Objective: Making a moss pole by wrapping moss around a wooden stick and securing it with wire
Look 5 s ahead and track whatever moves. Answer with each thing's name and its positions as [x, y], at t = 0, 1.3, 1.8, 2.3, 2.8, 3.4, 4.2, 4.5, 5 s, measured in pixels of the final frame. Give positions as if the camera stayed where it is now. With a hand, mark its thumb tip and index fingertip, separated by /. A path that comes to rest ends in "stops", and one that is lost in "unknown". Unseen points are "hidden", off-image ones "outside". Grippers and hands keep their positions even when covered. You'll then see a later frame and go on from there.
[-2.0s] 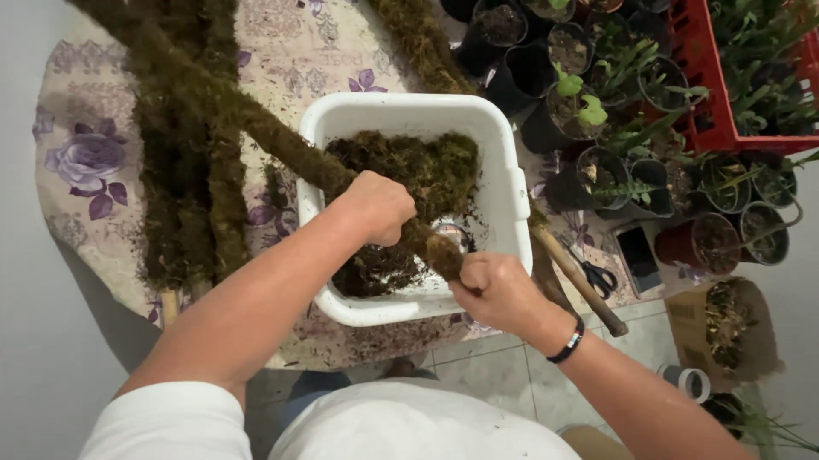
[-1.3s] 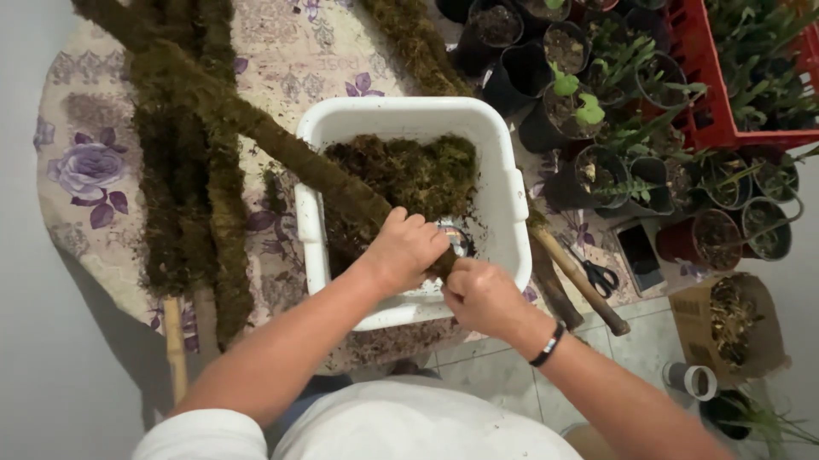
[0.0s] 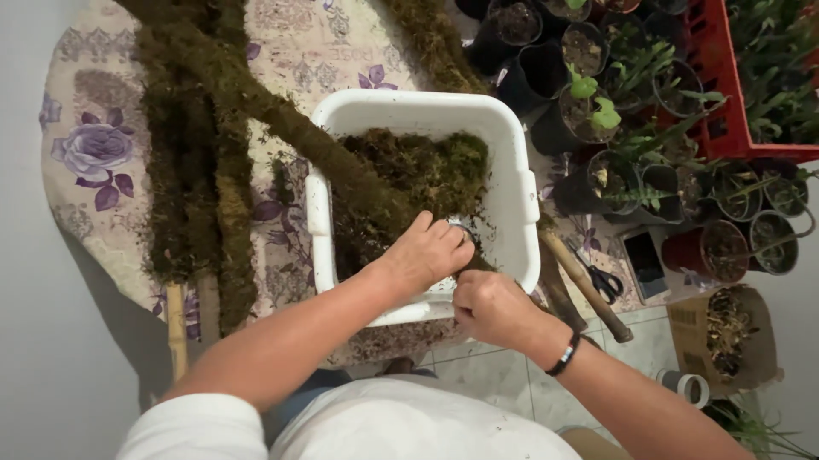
moss-covered wooden pole: [354, 181] [374, 181] [381, 178] [386, 174] [391, 180] [380, 180] stops
left hand: [455, 251]/[466, 244] [454, 257]/[456, 253] [457, 250]/[471, 243] [458, 249]/[461, 251] [448, 273]/[487, 241] [445, 249]/[443, 257] [464, 293]/[458, 250] [496, 276]/[488, 250] [481, 251]/[482, 255]
right hand: [456, 313]/[469, 313] [472, 248]/[477, 249] [544, 240]/[566, 269] [493, 309]/[496, 318] [481, 305]/[491, 311] [477, 291]/[486, 295] [516, 244]/[515, 251] [492, 249]/[517, 281] [540, 272]/[560, 283]

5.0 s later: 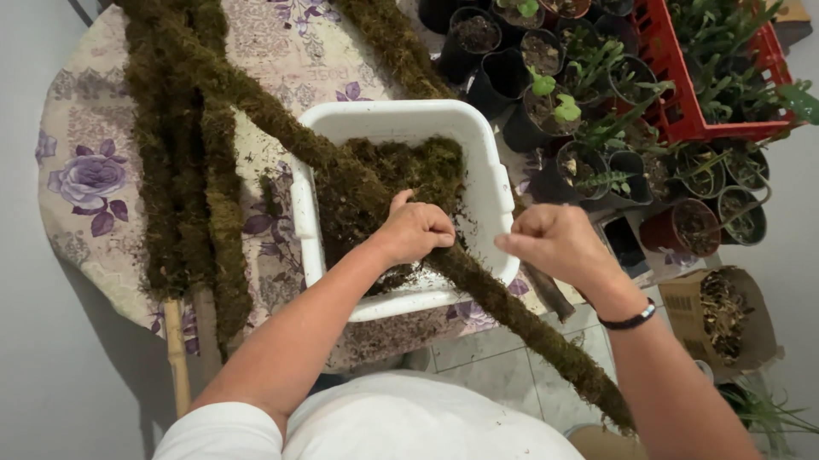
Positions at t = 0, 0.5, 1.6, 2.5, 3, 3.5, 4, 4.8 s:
moss-covered wooden pole: [356, 183] [357, 179] [356, 182] [365, 191] [362, 188] [365, 186] [375, 189] [378, 189]
left hand: [457, 239]/[458, 242] [453, 245]/[454, 244] [424, 261]/[440, 245] [457, 281]/[462, 249] [464, 283]/[460, 247] [467, 285]/[459, 250] [458, 287]/[457, 252] [431, 267]/[472, 249]
right hand: [507, 247]/[527, 255] [535, 202]/[549, 222] [462, 280]/[485, 294] [479, 284]/[491, 286] [524, 222]/[559, 238] [537, 246]/[570, 268] [503, 280]/[511, 285] [469, 314]/[492, 314]

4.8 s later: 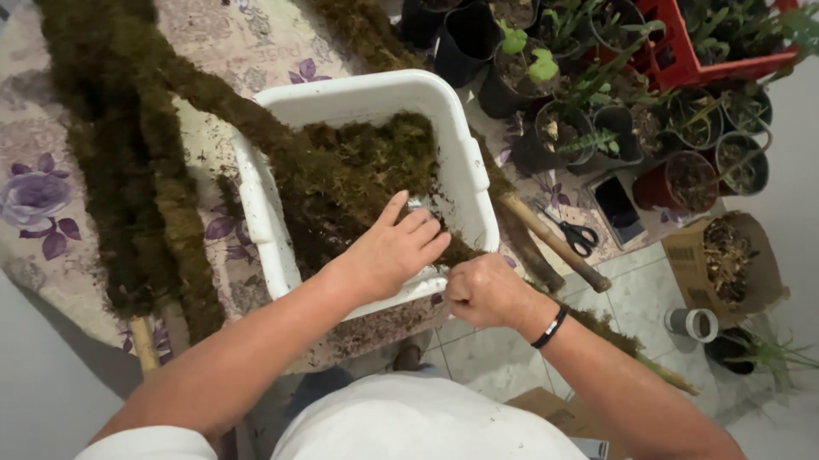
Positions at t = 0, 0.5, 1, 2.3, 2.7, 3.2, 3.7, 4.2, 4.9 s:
moss-covered wooden pole: [335, 181] [328, 186] [317, 190] [330, 192] [326, 192] [329, 193] [338, 197] stops
left hand: [403, 260]/[442, 238] [428, 240]/[432, 242] [414, 255]/[464, 221] [430, 260]/[452, 227] [425, 264]/[438, 246] [429, 272]/[450, 237] [450, 279]/[451, 258] [459, 283]/[448, 260] [455, 300]/[463, 249]
right hand: [448, 305]/[471, 303] [463, 281]/[484, 288] [461, 268]/[477, 275] [442, 308]/[447, 302] [470, 303]/[488, 304] [453, 299]/[472, 297] [470, 263]/[479, 262] [495, 299]/[500, 297] [480, 313]/[502, 317]

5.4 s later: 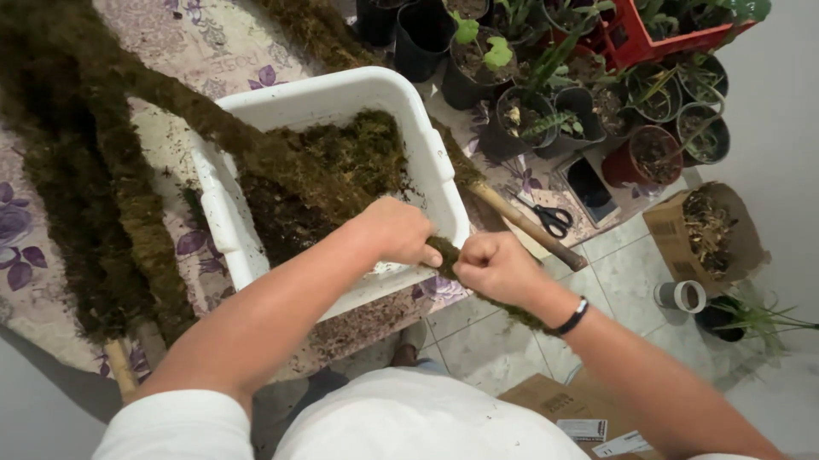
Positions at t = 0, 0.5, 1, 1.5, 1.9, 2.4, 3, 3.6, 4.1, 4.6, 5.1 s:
moss-covered wooden pole: [320, 187] [335, 179] [327, 180] [331, 176] [339, 177] [334, 181] [345, 194] [336, 184] [337, 186] [338, 180] [344, 174]
left hand: [449, 265]/[412, 246] [446, 289]/[461, 231] [451, 269]/[451, 238] [444, 284]/[440, 252] [436, 278]/[457, 248] [457, 242]/[453, 245] [456, 244]/[456, 253] [456, 240]/[458, 242] [457, 248]/[457, 248] [427, 289]/[446, 247] [453, 264]/[456, 242]
right hand: [458, 270]/[477, 280] [453, 278]/[474, 283] [494, 228]/[537, 233] [484, 273]/[495, 270] [460, 289]/[480, 295] [512, 210]/[547, 230] [619, 197]/[636, 162] [529, 243]/[529, 261] [476, 234]/[476, 232] [483, 260]/[477, 250] [474, 289]/[471, 275]

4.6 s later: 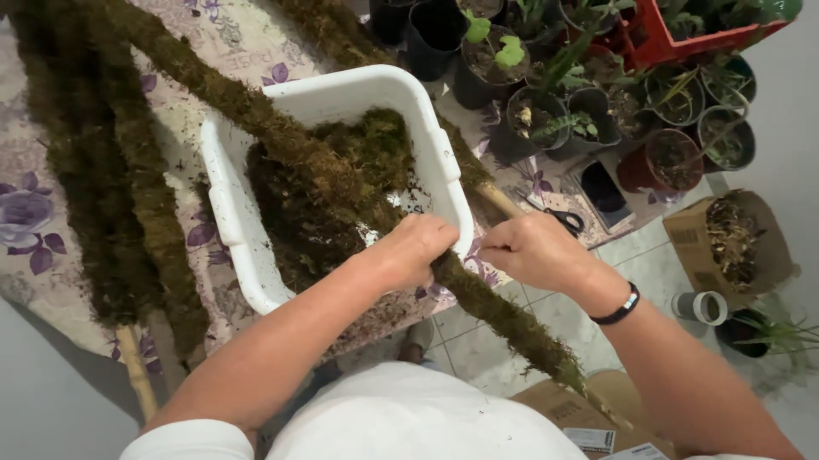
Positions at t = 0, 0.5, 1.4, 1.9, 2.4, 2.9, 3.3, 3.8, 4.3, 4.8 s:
moss-covered wooden pole: [339, 176] [345, 170] [322, 176] [326, 182] [328, 175] [337, 182] [335, 171] [320, 176] [314, 182] [320, 184]
left hand: [425, 289]/[446, 246] [452, 264]/[456, 242] [394, 256]/[418, 239] [417, 286]/[433, 245] [436, 272]/[440, 245] [426, 269]/[441, 244] [426, 270]/[436, 240] [393, 267]/[410, 252] [430, 287]/[429, 234] [431, 281]/[420, 249]
right hand: [479, 261]/[475, 250] [472, 290]/[470, 276] [444, 278]/[437, 260] [467, 273]/[475, 268] [445, 290]/[448, 289] [446, 285]/[449, 275] [454, 278]/[463, 259] [431, 272]/[431, 256] [424, 269]/[425, 254] [486, 204]/[480, 195]

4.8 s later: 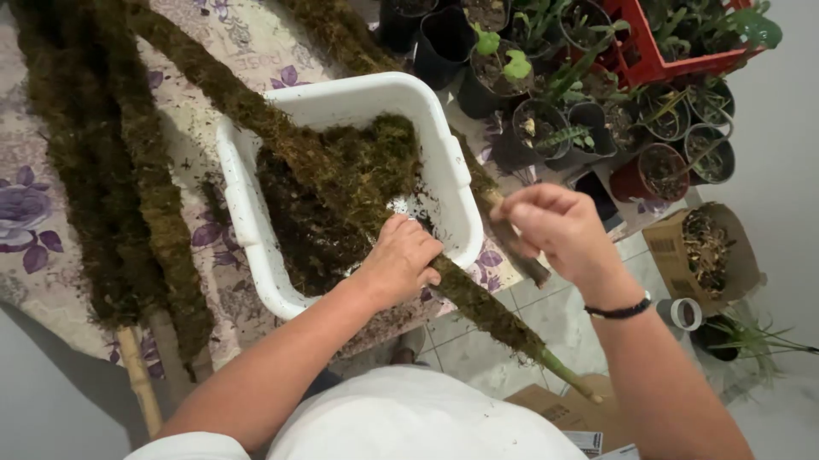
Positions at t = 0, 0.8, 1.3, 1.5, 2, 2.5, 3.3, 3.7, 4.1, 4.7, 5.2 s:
moss-covered wooden pole: [337, 188] [351, 181] [350, 179] [356, 178] [359, 185] [360, 188] [352, 190] [351, 191] [356, 196] [356, 195] [346, 191]
left hand: [444, 284]/[433, 254] [431, 278]/[444, 247] [448, 292]/[451, 253] [454, 291]/[450, 255] [453, 293]/[446, 259] [443, 294]/[448, 263] [440, 303]/[453, 284] [450, 307]/[446, 299] [446, 300]/[435, 307] [449, 304]/[446, 298] [447, 297]/[442, 293]
right hand: [511, 210]/[504, 202] [463, 292]/[474, 290] [475, 267]/[472, 258] [532, 240]/[521, 227] [521, 290]/[514, 269] [446, 321]/[437, 311] [456, 332]/[445, 315] [495, 294]/[486, 278] [615, 232]/[604, 230] [561, 249]/[567, 230] [444, 303]/[457, 289]

